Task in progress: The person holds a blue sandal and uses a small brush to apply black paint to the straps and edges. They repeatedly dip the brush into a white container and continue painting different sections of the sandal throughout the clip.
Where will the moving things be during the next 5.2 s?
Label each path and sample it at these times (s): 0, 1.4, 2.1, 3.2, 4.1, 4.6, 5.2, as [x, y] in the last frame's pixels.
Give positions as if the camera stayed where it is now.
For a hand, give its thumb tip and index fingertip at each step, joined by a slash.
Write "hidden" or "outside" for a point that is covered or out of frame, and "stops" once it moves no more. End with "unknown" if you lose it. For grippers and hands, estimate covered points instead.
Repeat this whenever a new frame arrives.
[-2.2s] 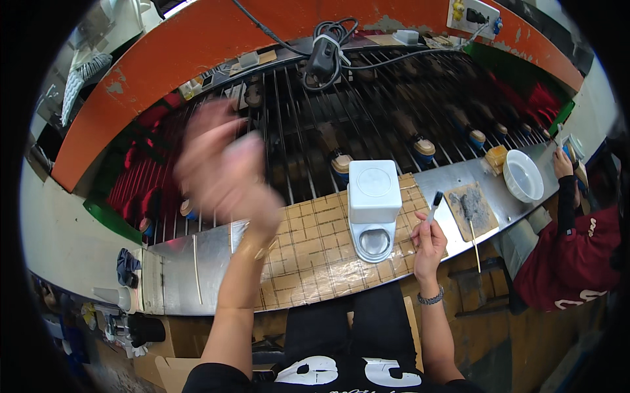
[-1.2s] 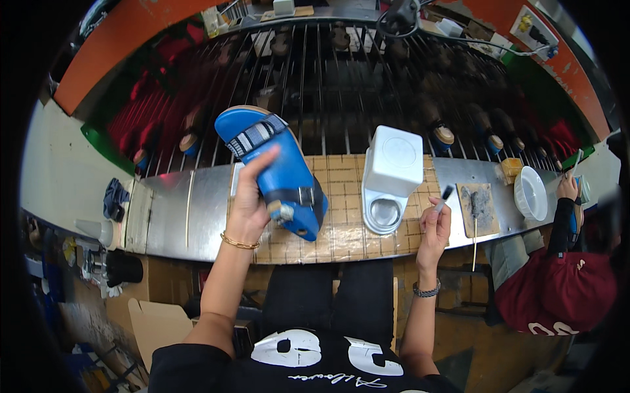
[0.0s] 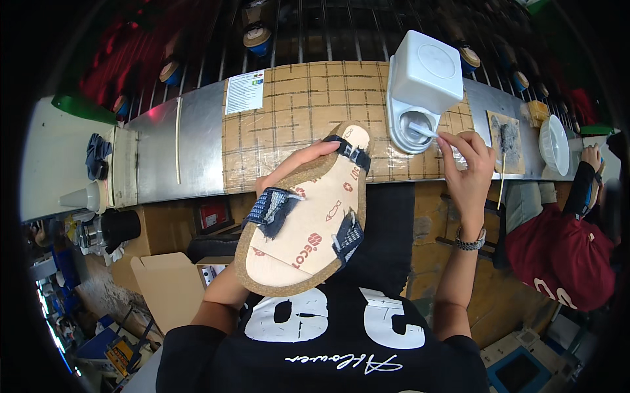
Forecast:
blue sandal with cork sole and dark straps: [307, 211] [396, 195] [402, 202] [393, 190] [391, 178] [378, 180] [381, 182]
small brush with pale handle and black bristles: [431, 134] [466, 159] [483, 178] [475, 181] [473, 185] [454, 227] [424, 266]
left hand: [337, 193]/[337, 143] [367, 176]/[346, 112] [367, 184]/[349, 119] [369, 170]/[339, 108] [375, 163]/[345, 104] [398, 180]/[389, 117] [376, 147]/[334, 91]
right hand: [444, 142]/[447, 135] [482, 171]/[500, 158] [496, 183]/[510, 168] [484, 195]/[499, 177] [485, 189]/[503, 174] [463, 228]/[478, 210] [441, 261]/[454, 258]

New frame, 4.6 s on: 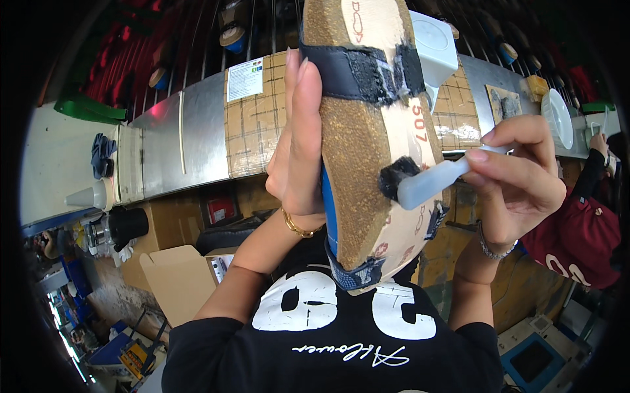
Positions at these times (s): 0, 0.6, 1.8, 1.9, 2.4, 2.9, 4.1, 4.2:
blue sandal with cork sole and dark straps: [372, 142] [374, 141] [356, 122] [355, 122] [361, 124] [367, 132] [336, 111] [337, 112]
small brush with pale handle and black bristles: [448, 173] [424, 216] [424, 131] [425, 157] [422, 154] [421, 209] [386, 227] [389, 207]
left hand: [392, 140]/[375, 80] [367, 110]/[322, 62] [366, 100]/[293, 46] [360, 98]/[293, 48] [363, 94]/[297, 43] [363, 100]/[301, 37] [327, 83]/[267, 40] [327, 84]/[270, 40]
right hand: [459, 176]/[469, 152] [441, 212]/[452, 201] [442, 140]/[443, 121] [444, 159]/[445, 139] [432, 169]/[449, 146] [442, 208]/[445, 187] [403, 223]/[392, 216] [406, 216]/[396, 203]

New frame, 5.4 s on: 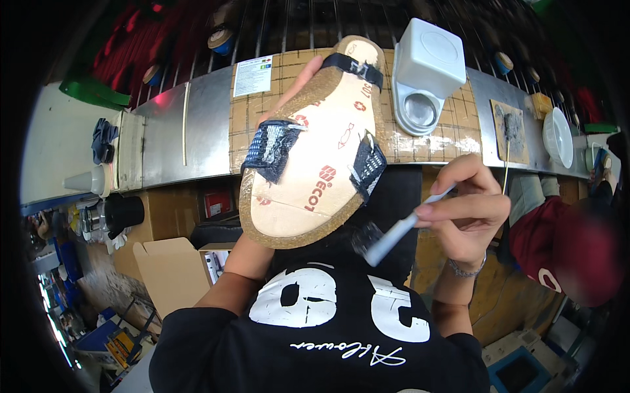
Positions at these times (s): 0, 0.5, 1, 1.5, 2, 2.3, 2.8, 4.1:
blue sandal with cork sole and dark straps: [315, 147] [348, 147] [367, 160] [289, 126] [291, 135] [297, 139] [368, 157] [399, 160]
small brush with pale handle and black bristles: [404, 226] [420, 157] [389, 142] [464, 150] [439, 115] [445, 128] [468, 112] [454, 152]
left hand: [334, 104]/[316, 58] [357, 118]/[331, 58] [372, 134]/[352, 67] [333, 128]/[297, 75] [226, 91]/[334, 96] [240, 93]/[331, 90] [314, 102]/[381, 108] [340, 120]/[426, 131]
right hand: [408, 212]/[415, 201] [435, 162]/[437, 146] [433, 148]/[432, 130] [463, 157]/[468, 141] [451, 123]/[453, 118] [452, 127]/[449, 132] [475, 127]/[484, 117] [472, 155]/[482, 135]

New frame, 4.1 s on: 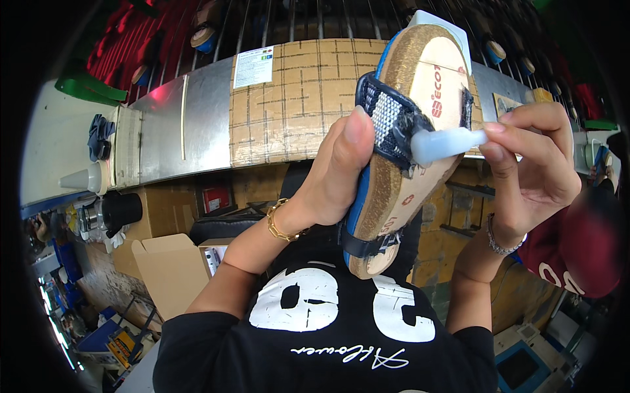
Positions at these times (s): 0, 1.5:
blue sandal with cork sole and dark straps: [406, 147] [390, 149]
small brush with pale handle and black bristles: [461, 140] [437, 118]
left hand: [347, 102]/[431, 120] [301, 66]/[418, 79]
right hand: [478, 143]/[488, 122] [455, 122]/[463, 103]

